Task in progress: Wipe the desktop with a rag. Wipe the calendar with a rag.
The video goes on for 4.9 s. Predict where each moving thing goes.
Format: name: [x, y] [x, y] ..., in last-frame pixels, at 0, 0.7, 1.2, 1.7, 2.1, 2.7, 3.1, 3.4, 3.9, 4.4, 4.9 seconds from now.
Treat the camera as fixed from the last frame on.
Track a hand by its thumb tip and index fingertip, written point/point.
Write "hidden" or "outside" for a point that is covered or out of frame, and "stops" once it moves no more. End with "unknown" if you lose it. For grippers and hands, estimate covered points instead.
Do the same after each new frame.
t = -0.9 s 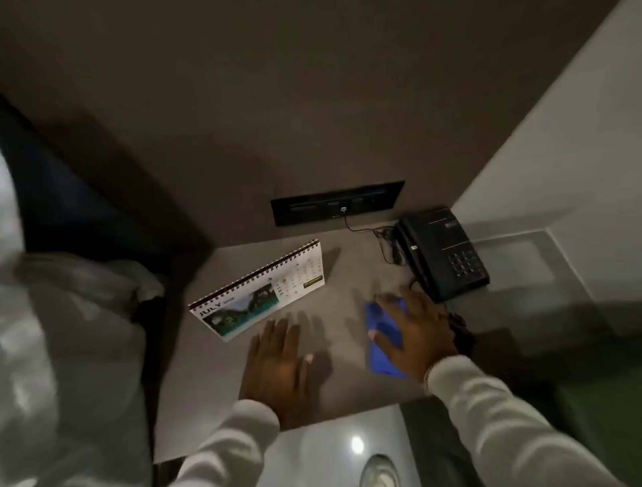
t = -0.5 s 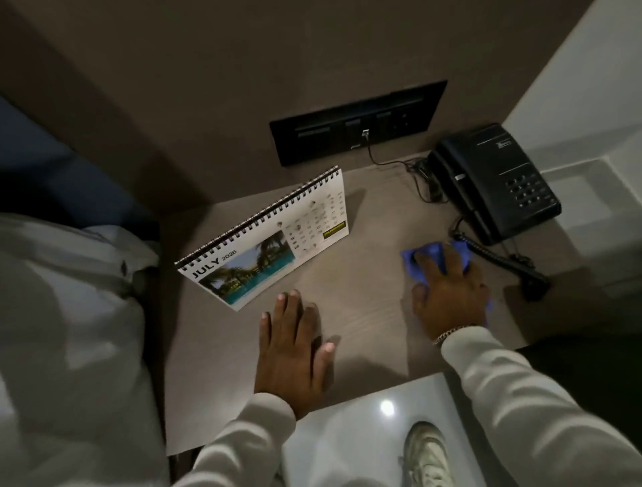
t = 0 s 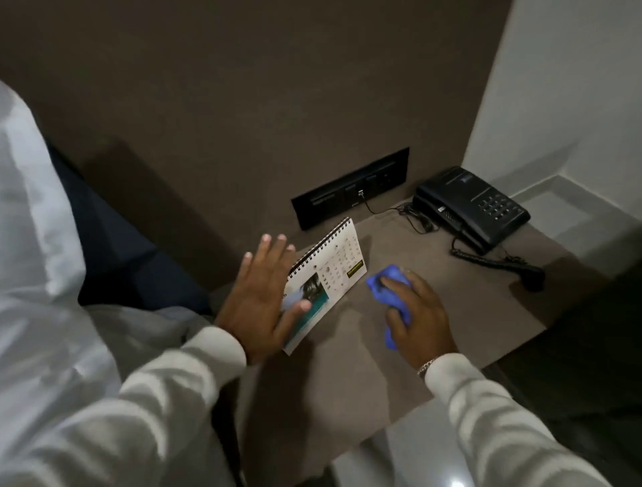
blue rag: [391, 296] [325, 282] [342, 277] [347, 277] [354, 260] [348, 280] [341, 278] [322, 311] [338, 294] [306, 367] [442, 280]
left hand: [307, 299]/[292, 245] [304, 315]/[306, 248] [305, 321]/[309, 248] [304, 322]/[309, 249] [305, 321]/[308, 249] [303, 321]/[310, 250] [300, 314]/[308, 251] [302, 314]/[311, 251] [301, 312]/[312, 250] [301, 310]/[307, 251] [319, 309]/[306, 257]
right hand: [396, 309]/[384, 280] [314, 288]/[325, 259] [327, 275]/[345, 252] [333, 278]/[349, 253] [343, 259]/[357, 234] [339, 278]/[353, 255] [328, 277]/[341, 251] [306, 315]/[321, 287] [329, 295]/[342, 274] [299, 361]/[293, 337] [441, 294]/[434, 267]

